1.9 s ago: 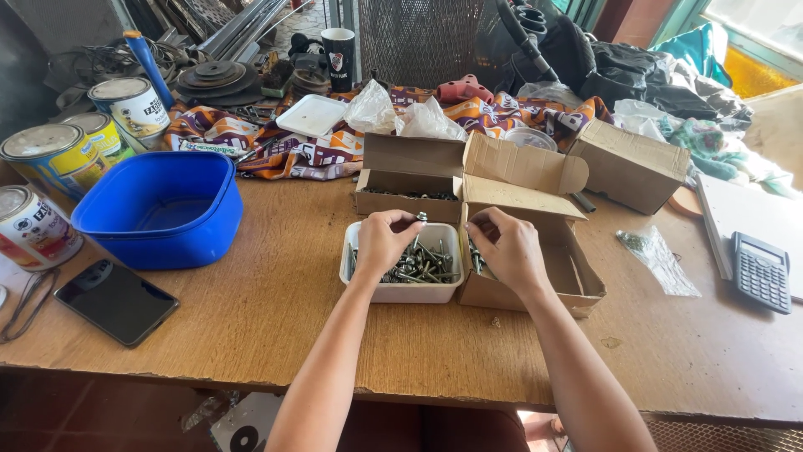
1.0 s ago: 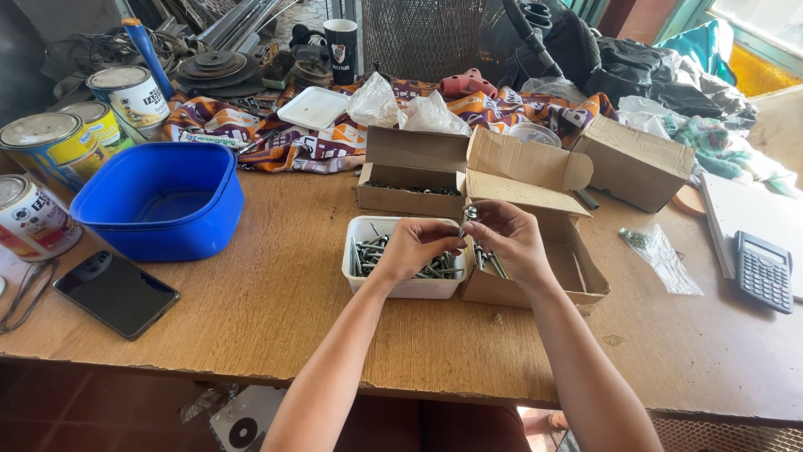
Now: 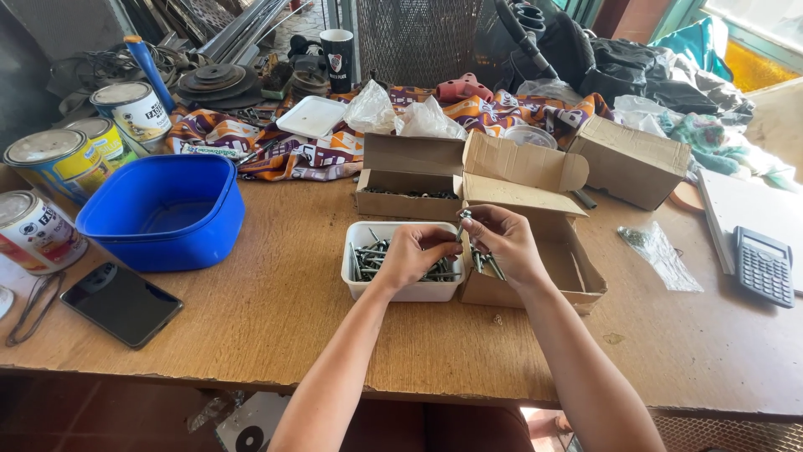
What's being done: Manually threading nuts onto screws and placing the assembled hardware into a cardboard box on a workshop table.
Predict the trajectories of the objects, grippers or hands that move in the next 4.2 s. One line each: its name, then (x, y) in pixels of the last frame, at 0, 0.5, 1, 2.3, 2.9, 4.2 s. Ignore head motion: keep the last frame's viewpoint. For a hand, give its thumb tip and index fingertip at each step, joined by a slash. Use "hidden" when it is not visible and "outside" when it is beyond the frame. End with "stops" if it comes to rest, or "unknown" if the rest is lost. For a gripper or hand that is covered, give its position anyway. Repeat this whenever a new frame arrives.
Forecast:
silver hex-head screw: hidden hidden hidden (440, 225) (454, 222) (474, 209)
left hand: (463, 249)/(466, 240) (468, 243)/(471, 233) (466, 243)/(475, 239) (451, 228)/(441, 209) (461, 238)/(465, 232) (435, 221)/(436, 215)
right hand: (463, 221)/(463, 214) (449, 228)/(452, 222) (446, 230)/(454, 226) (443, 243)/(445, 232) (459, 222)/(458, 216) (465, 220)/(469, 212)

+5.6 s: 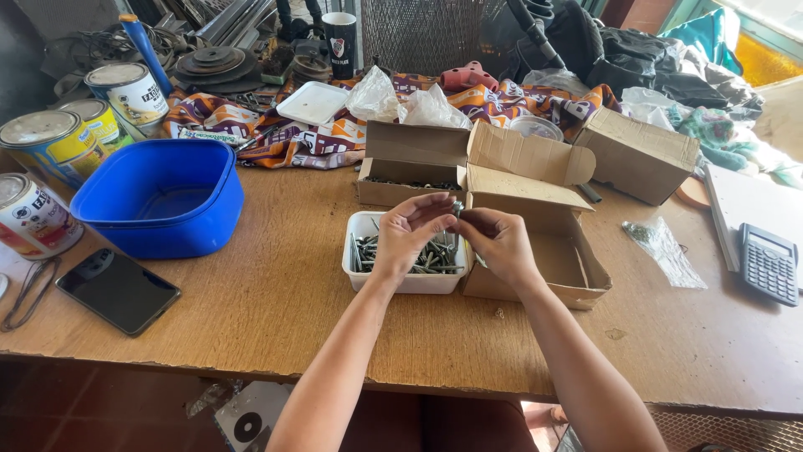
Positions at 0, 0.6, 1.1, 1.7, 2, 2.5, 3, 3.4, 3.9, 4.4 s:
silver hex-head screw: (455, 208) (471, 211) (466, 209) (466, 210) (463, 224) (463, 218) hidden hidden hidden hidden
silver hex-head screw: hidden hidden hidden hidden hidden hidden hidden hidden (414, 218) (448, 221)
left hand: (460, 222)/(447, 195) (470, 235)/(476, 232) (467, 231)/(476, 230) (476, 241)/(468, 230) (459, 227)/(465, 214) (465, 231)/(468, 217) (419, 239)/(418, 237) (418, 250)/(416, 250) (422, 218)/(417, 223) (455, 213)/(449, 212)
right hand: (448, 221)/(448, 214) (480, 198)/(470, 188) (466, 213)/(459, 203) (465, 213)/(465, 204) (454, 228)/(458, 213) (457, 227)/(465, 214) (502, 242)/(499, 226) (479, 219)/(480, 213) (455, 228)/(453, 222) (447, 230)/(450, 221)

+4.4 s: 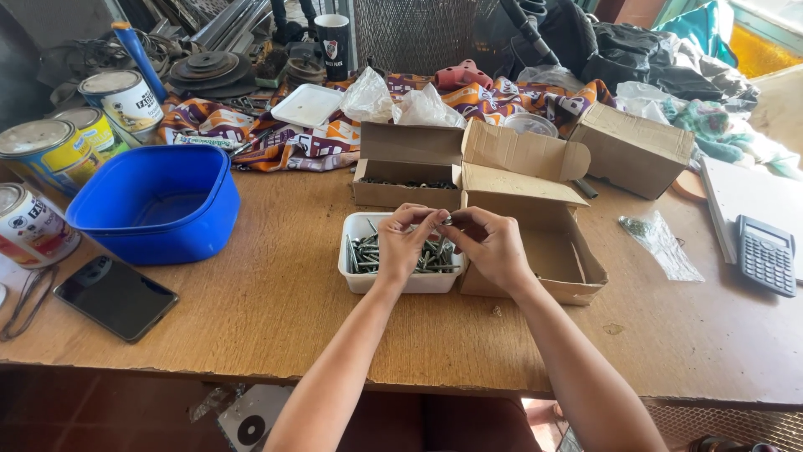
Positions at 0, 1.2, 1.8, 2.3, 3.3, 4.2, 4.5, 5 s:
silver hex-head screw: (443, 220) (462, 211) (460, 213) (458, 218) hidden hidden hidden hidden
left hand: (450, 212)/(444, 212) (463, 234)/(463, 219) (462, 232)/(469, 221) (450, 227)/(452, 215) (431, 225)/(436, 221) (421, 243)/(425, 243) (439, 212)/(440, 202) (450, 224)/(452, 216)
right hand: (442, 229)/(444, 220) (465, 209)/(457, 198) (467, 207)/(461, 199) (447, 222)/(450, 214) (491, 235)/(494, 220) (467, 222)/(469, 213) (451, 219)/(456, 199) (452, 218)/(458, 204)

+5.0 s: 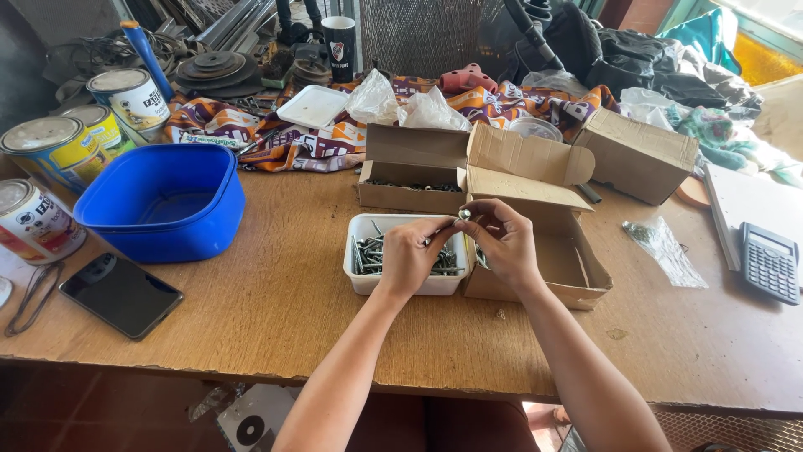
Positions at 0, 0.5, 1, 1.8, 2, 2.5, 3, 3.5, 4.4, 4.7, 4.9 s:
silver hex-head screw: (462, 216) (462, 213) (466, 212) (457, 234) (458, 231) hidden hidden hidden hidden hidden hidden
left hand: (456, 228)/(458, 219) (467, 234)/(469, 230) (469, 233)/(474, 228) (448, 229)/(458, 222) (453, 230)/(458, 221) (433, 240)/(424, 242) (437, 258)/(426, 255) (439, 270)/(426, 264) (466, 239)/(468, 228) stops
right hand: (458, 221)/(465, 208) (469, 213)/(467, 201) (462, 218)/(464, 213) (446, 240)/(452, 223) (445, 238)/(454, 221) (494, 228)/(505, 215) (473, 223)/(478, 214) (461, 231)/(461, 223) (467, 220)/(467, 206) (469, 215)/(469, 207) (469, 212)/(474, 207)

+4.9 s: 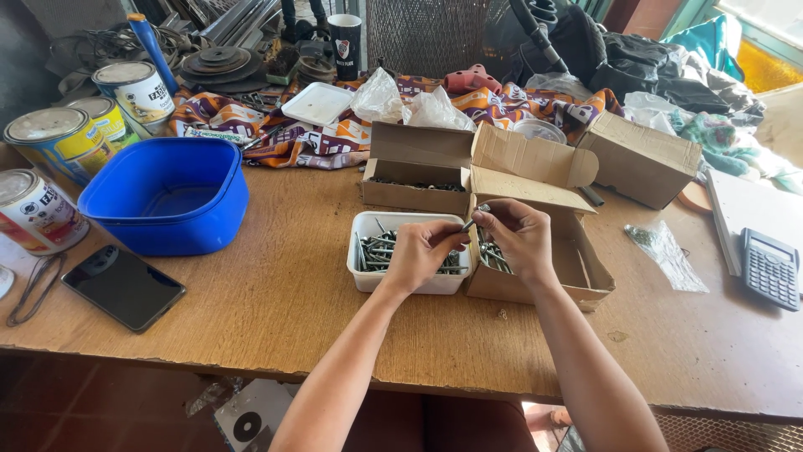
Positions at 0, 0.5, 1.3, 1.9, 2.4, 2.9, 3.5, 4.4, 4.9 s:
silver hex-head screw: hidden hidden hidden hidden hidden (452, 202) (466, 216) (465, 218) hidden
left hand: (470, 239)/(472, 230) (470, 239)/(471, 231) (474, 232)/(480, 230) (444, 225)/(445, 222) (442, 263)/(420, 267) (454, 212)/(453, 215) (474, 233)/(476, 228) (466, 230)/(479, 230) (439, 259)/(434, 258)
right hand: (473, 211)/(478, 206) (470, 217)/(469, 206) (462, 219)/(465, 208) (481, 227)/(488, 219) (482, 229)/(489, 225) (465, 213)/(463, 204) (471, 216)/(467, 203) (459, 223)/(463, 219) (498, 233)/(504, 232)

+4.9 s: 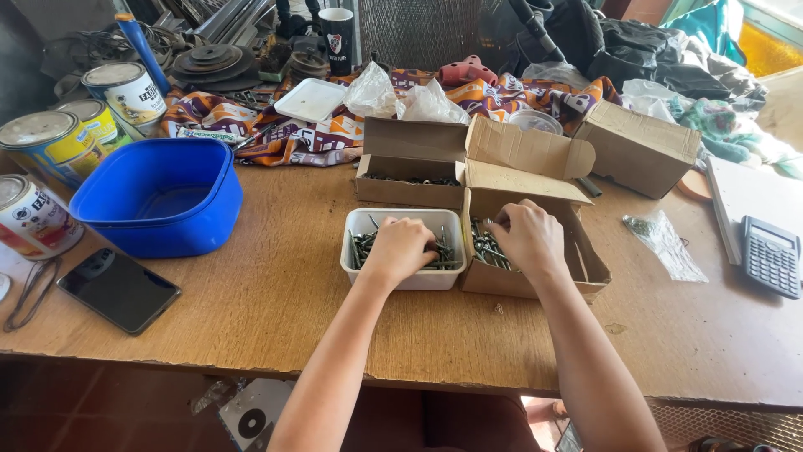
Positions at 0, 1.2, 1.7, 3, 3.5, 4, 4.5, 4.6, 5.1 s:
silver hex-head screw: hidden hidden hidden hidden (412, 205) (466, 205) stops
left hand: (435, 254)/(430, 253) (461, 224)/(464, 215) (461, 226)/(469, 219) (410, 234)/(415, 228) (415, 198)/(416, 196) (460, 228)/(461, 207) (472, 236)/(472, 235) stops
right hand: (493, 226)/(500, 226) (458, 214)/(464, 201) (459, 211)/(461, 206) (485, 215)/(493, 209) (472, 216)/(473, 210) (468, 204)/(470, 196) (461, 208)/(461, 200) (460, 209)/(462, 202) (451, 212)/(457, 202)

